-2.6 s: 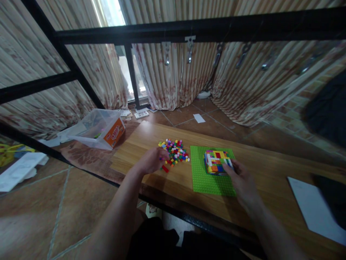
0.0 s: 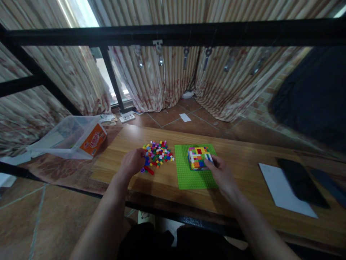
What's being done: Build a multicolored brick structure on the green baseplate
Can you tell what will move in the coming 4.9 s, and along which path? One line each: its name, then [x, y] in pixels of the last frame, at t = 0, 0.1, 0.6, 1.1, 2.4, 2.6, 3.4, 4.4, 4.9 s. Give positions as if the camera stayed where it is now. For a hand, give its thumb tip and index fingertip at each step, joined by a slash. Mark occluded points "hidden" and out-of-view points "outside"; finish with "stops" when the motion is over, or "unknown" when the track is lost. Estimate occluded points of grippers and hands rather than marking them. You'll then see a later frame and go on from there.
green baseplate with multicolored brick structure: [197, 165] [197, 165] [197, 165] [197, 165] [197, 165] [197, 168] [196, 179] stops
small blue brick: hidden [144, 152] [189, 161] [183, 162] [164, 166] stops
left hand: [142, 159]/[145, 158] [146, 156]/[149, 154] [191, 167]/[195, 163] [179, 166]/[187, 163] [141, 154]/[143, 147] [142, 154]/[145, 147] [146, 150]/[148, 150] [147, 150]/[154, 149] [151, 150]/[154, 150]
right hand: [205, 159]/[205, 156] [205, 158]/[205, 156] [205, 158]/[205, 156] [205, 159]/[205, 156] [205, 160]/[206, 158] [205, 162]/[206, 160] [204, 175]/[208, 171] stops

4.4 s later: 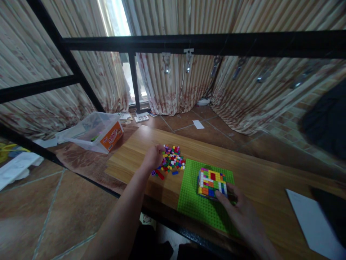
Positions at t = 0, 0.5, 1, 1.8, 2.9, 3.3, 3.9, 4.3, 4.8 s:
left hand: [159, 152]/[166, 152] [163, 154]/[166, 154] [167, 155]/[170, 153] [170, 155]/[171, 155] [202, 189]/[202, 193] [201, 189]/[200, 192] [208, 186]/[200, 187] [206, 186]/[200, 187] [204, 186]/[199, 187]
right hand: [217, 190]/[222, 185] [218, 189]/[222, 184] [218, 189]/[222, 184] [217, 189]/[221, 182] [223, 185]/[221, 180] [224, 185]/[220, 180] [226, 183]/[218, 181] [223, 185]/[218, 180] [219, 186]/[217, 181]

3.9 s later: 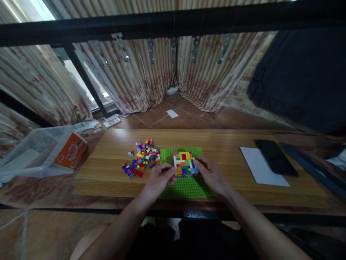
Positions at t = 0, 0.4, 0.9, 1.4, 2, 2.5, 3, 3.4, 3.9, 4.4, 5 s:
green baseplate with multicolored brick structure: [184, 171] [184, 171] [184, 171] [185, 172] [191, 175] [188, 171] [187, 172] [187, 171] [191, 171] [187, 171] [188, 171]
left hand: [179, 169]/[175, 172] [179, 170]/[175, 172] [177, 170]/[174, 173] [178, 183]/[176, 165] [178, 168]/[182, 163] [190, 161]/[187, 155] [183, 160]/[187, 155] [183, 160]/[185, 154] [180, 161]/[184, 160] [160, 153]/[163, 152] [150, 168]/[153, 170]
right hand: [194, 161]/[190, 161] [193, 163]/[190, 160] [191, 165]/[190, 161] [186, 158]/[185, 151] [199, 155]/[197, 161] [197, 159]/[193, 162] [199, 158]/[197, 169] [200, 155]/[197, 166] [201, 152]/[197, 158] [196, 154]/[194, 158] [196, 155]/[195, 159]

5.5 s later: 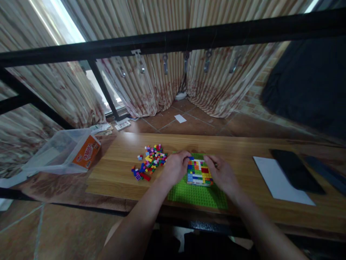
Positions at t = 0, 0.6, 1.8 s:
right hand: [205, 157]/[202, 159] [194, 157]/[191, 163] [193, 158]/[191, 161]

